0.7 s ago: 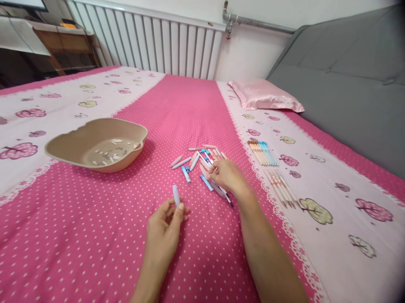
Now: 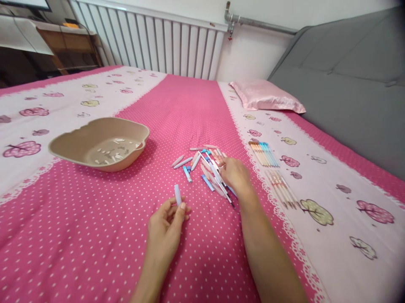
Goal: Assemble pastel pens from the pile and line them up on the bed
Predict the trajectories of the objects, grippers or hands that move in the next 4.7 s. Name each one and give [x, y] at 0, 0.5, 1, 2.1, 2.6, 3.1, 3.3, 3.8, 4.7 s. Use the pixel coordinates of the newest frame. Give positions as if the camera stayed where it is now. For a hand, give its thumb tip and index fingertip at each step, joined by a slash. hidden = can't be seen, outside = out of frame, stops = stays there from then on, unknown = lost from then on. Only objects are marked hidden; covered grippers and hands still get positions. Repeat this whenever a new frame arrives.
pale lavender pen lower barrel: [178, 198] [179, 197] [179, 198] [191, 202] [190, 200] [189, 200] [188, 200] [188, 199] [191, 202]
thin white pen refill: hidden hidden [221, 170] [195, 161] [190, 183] [189, 184] [188, 183] [187, 183] [192, 185]
periwinkle blue pen upper barrel: [208, 183] [208, 183] [208, 183] [208, 183] [208, 183] [208, 183] [208, 183] [205, 180] [197, 164]
left hand: [189, 202]/[186, 200] [189, 202]/[186, 199] [189, 202]/[185, 200] [198, 210]/[197, 204] [196, 209]/[196, 201] [196, 209]/[196, 201] [196, 209]/[195, 201] [196, 208]/[195, 200] [199, 209]/[199, 205]
right hand: [226, 169]/[220, 167] [223, 182]/[226, 179] [226, 170]/[225, 174] [193, 175]/[195, 135] [193, 178]/[183, 173] [207, 166]/[200, 161] [211, 178]/[214, 182] [209, 186]/[211, 180] [196, 169]/[194, 167]

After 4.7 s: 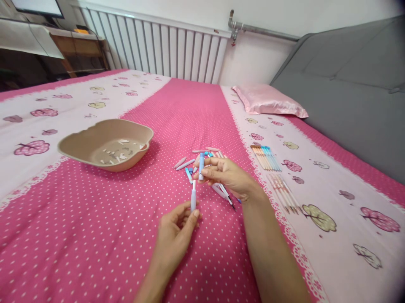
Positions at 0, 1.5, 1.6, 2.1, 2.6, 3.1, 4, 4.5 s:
pale lavender pen lower barrel: [193, 203] [195, 203] [195, 203] [195, 205] [196, 207] [196, 206] [198, 210] [198, 212]
periwinkle blue pen upper barrel: [201, 166] [195, 176] [195, 176] [194, 179] [193, 178] [195, 179] stops
left hand: [201, 210]/[201, 206] [202, 210]/[203, 212] [202, 210]/[203, 212] [202, 212]/[204, 213] [200, 211]/[204, 205] [203, 213]/[205, 211] [201, 212]/[209, 207] [204, 212]/[207, 214]
right hand: [199, 171]/[197, 168] [193, 188]/[191, 182] [193, 190]/[191, 182] [191, 193]/[192, 186] [193, 192]/[188, 181] [191, 196]/[195, 187] [196, 193]/[188, 180] [191, 199]/[191, 184]

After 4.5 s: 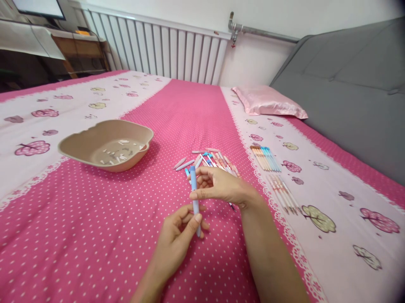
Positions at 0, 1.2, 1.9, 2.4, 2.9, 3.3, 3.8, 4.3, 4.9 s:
pale lavender pen lower barrel: [197, 212] [196, 211] [198, 221] [197, 225] [192, 216] [192, 219] [193, 220] [186, 216] [179, 212]
periwinkle blue pen upper barrel: [194, 182] [192, 181] [193, 184] [190, 185] [184, 185] [188, 189] [188, 189] [179, 186] [170, 182]
left hand: [203, 213]/[207, 215] [200, 213]/[208, 209] [199, 216]/[211, 218] [199, 219]/[209, 224] [203, 215]/[197, 219] [198, 214]/[202, 204] [199, 214]/[207, 212] [193, 208]/[195, 206] [184, 201]/[183, 199]
right hand: [190, 199]/[190, 185] [192, 192]/[179, 173] [192, 194]/[177, 175] [190, 203]/[174, 184] [181, 204]/[169, 186] [187, 207]/[172, 191] [188, 208]/[173, 195] [174, 207]/[168, 192] [208, 169]/[199, 162]

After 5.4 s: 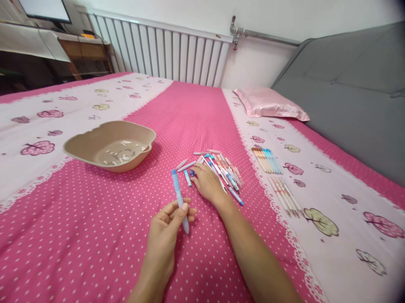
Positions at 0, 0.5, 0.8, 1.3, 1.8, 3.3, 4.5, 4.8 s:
pale lavender pen lower barrel: [184, 215] [184, 214] [188, 213] [192, 211] stops
periwinkle blue pen upper barrel: [177, 184] [178, 184] [186, 187] [195, 191] stops
left hand: [190, 203]/[188, 200] [191, 204]/[189, 201] [197, 208]/[195, 203] [202, 213]/[199, 206] stops
right hand: [193, 177]/[190, 170] [197, 180]/[190, 176] [191, 172]/[193, 167] [200, 179]/[205, 165] [202, 183]/[204, 170] [200, 182]/[200, 173] [198, 186]/[192, 171] [197, 186]/[193, 172]

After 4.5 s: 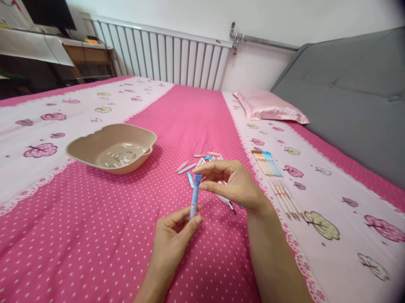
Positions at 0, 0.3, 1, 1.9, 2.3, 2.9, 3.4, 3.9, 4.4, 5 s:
pale lavender pen lower barrel: [193, 213] [193, 213] [192, 213] [193, 215] [200, 203] [200, 203] [202, 202] [203, 203] [198, 201] [179, 190]
periwinkle blue pen upper barrel: [196, 194] [196, 194] [196, 192] [199, 190] [211, 178] [207, 175] [207, 175] [210, 176] [202, 172] [176, 164]
small blue pen top cap: [197, 178] [198, 178] [198, 177] [204, 174] [218, 162] [210, 159] [211, 159] [213, 160] [204, 157] [173, 149]
left hand: [203, 217]/[201, 209] [203, 216]/[201, 208] [204, 216]/[203, 205] [204, 216]/[202, 207] [201, 212]/[202, 206] [203, 215]/[203, 211] [204, 216]/[204, 211] [206, 218]/[205, 212] [203, 214]/[200, 208] [186, 206]/[180, 199]
right hand: [198, 188]/[192, 174] [197, 189]/[193, 175] [190, 211]/[196, 202] [192, 211]/[198, 203] [203, 199]/[207, 188] [199, 194]/[202, 187] [207, 170]/[204, 161] [213, 160]/[213, 163] [205, 172]/[207, 162] [174, 211]/[186, 208]

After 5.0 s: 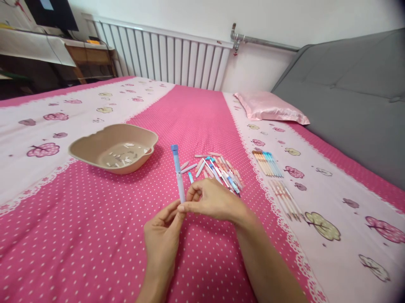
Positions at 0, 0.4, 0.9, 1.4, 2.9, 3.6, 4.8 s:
pale lavender pen lower barrel: [181, 189] [177, 188] [177, 188] [176, 188] [290, 161] [287, 167] [280, 166]
periwinkle blue pen upper barrel: [177, 164] [170, 164] [168, 164] [166, 163] [288, 145] [285, 158] [276, 157]
small blue pen top cap: [175, 149] [166, 149] [163, 149] [161, 147] [286, 132] [283, 149] [273, 150]
left hand: [187, 206]/[182, 199] [184, 206]/[179, 198] [186, 207]/[179, 196] [186, 206]/[179, 196] [197, 206]/[189, 194] stops
right hand: [176, 211]/[188, 208] [177, 207]/[184, 205] [179, 206]/[185, 203] [178, 206]/[184, 203] [289, 169]/[290, 172] [291, 170]/[297, 171] [285, 170]/[290, 171]

